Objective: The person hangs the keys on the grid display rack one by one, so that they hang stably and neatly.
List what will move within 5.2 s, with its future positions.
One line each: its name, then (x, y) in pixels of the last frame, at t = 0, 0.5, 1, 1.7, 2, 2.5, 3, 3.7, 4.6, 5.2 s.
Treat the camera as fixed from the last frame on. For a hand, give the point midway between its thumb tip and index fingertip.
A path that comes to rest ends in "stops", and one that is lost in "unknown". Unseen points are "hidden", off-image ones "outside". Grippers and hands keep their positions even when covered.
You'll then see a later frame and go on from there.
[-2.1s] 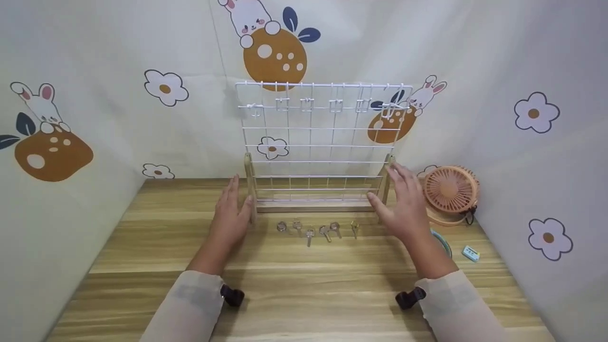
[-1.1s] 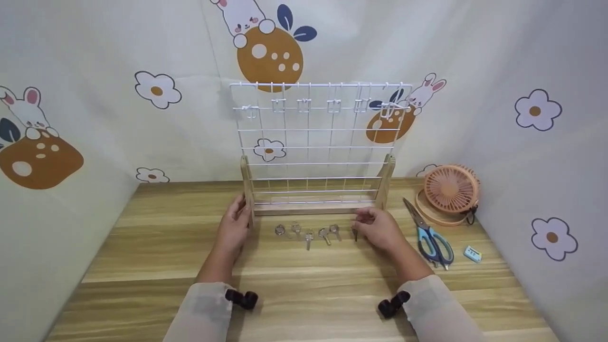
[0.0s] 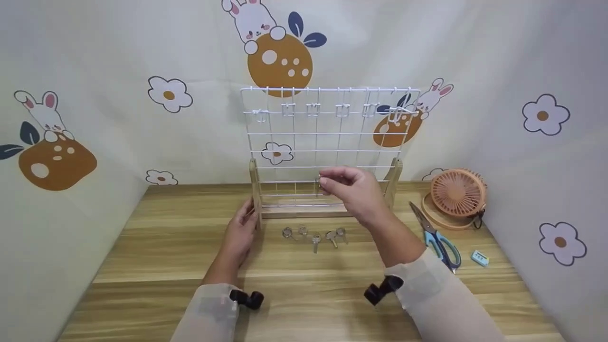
small metal key on ring: (320, 187) (258, 131) (255, 127) (262, 121) stops
large dark metal key on ring: (341, 234) (341, 234) (341, 234) (341, 234) (341, 234) (341, 234) (341, 233) (337, 218) (304, 157) (290, 129)
right hand: (316, 182) (256, 124) (253, 120) (321, 184) (337, 205) (339, 223) (337, 234) (335, 213) (300, 146) (288, 114)

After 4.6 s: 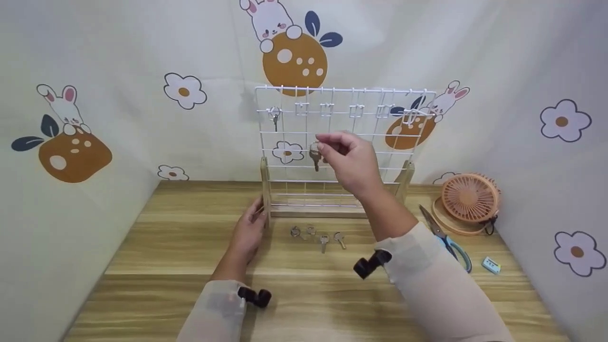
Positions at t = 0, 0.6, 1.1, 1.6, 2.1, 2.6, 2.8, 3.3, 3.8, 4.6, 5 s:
large dark metal key on ring: (315, 157) (302, 129) (304, 122) (302, 125) (299, 122) stops
right hand: (313, 146) (302, 113) (303, 107) (301, 109) (302, 119) (329, 171) (337, 191) (334, 222) (332, 236) (332, 239) (330, 241)

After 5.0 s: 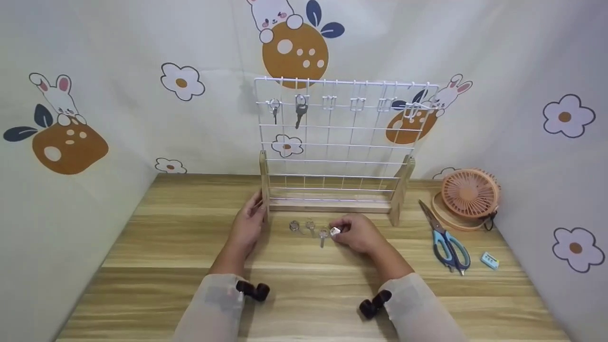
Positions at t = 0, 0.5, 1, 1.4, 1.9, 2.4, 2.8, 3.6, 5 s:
silver key on ring: (335, 231) (336, 227) (339, 217) (341, 213) (344, 169) (336, 122) (331, 119) (327, 112) (327, 112)
right hand: (329, 235) (331, 231) (331, 219) (330, 204) (335, 157) (331, 107) (329, 102) (332, 137) (319, 231)

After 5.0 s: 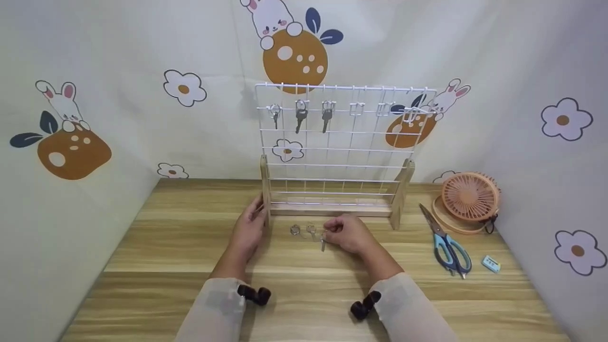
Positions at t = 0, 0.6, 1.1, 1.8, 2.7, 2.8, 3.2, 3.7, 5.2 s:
silver key on ring: (323, 240) (324, 242) (333, 210) (355, 140) (355, 122) (354, 122) (356, 116) stops
right hand: (320, 235) (323, 236) (331, 208) (358, 132) (359, 111) (359, 112) (343, 144) (314, 196) (305, 225)

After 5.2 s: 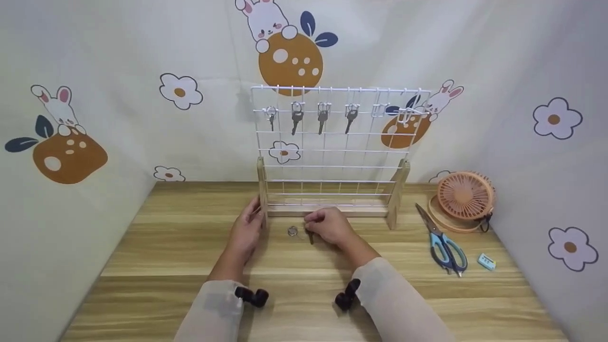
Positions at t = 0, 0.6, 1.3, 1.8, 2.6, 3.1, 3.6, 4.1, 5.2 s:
metal key on ring: (311, 235) (348, 181) (378, 121) stops
right hand: (302, 226) (343, 175) (385, 109) (384, 107) (345, 156) (296, 203) (290, 226) (287, 235) (286, 233)

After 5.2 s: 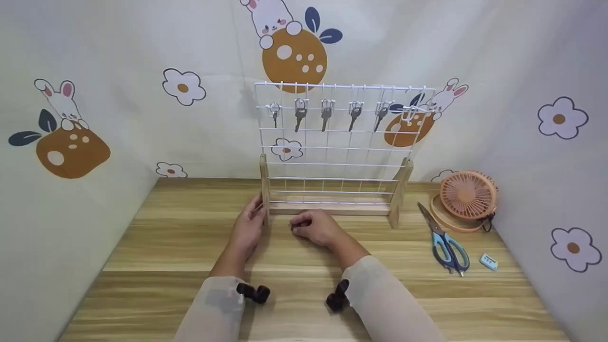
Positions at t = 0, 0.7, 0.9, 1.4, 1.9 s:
round-headed metal key on ring: (295, 226) (315, 206) (340, 197) (401, 163) (426, 122)
right hand: (288, 230) (313, 204) (338, 192) (405, 150) (433, 111)

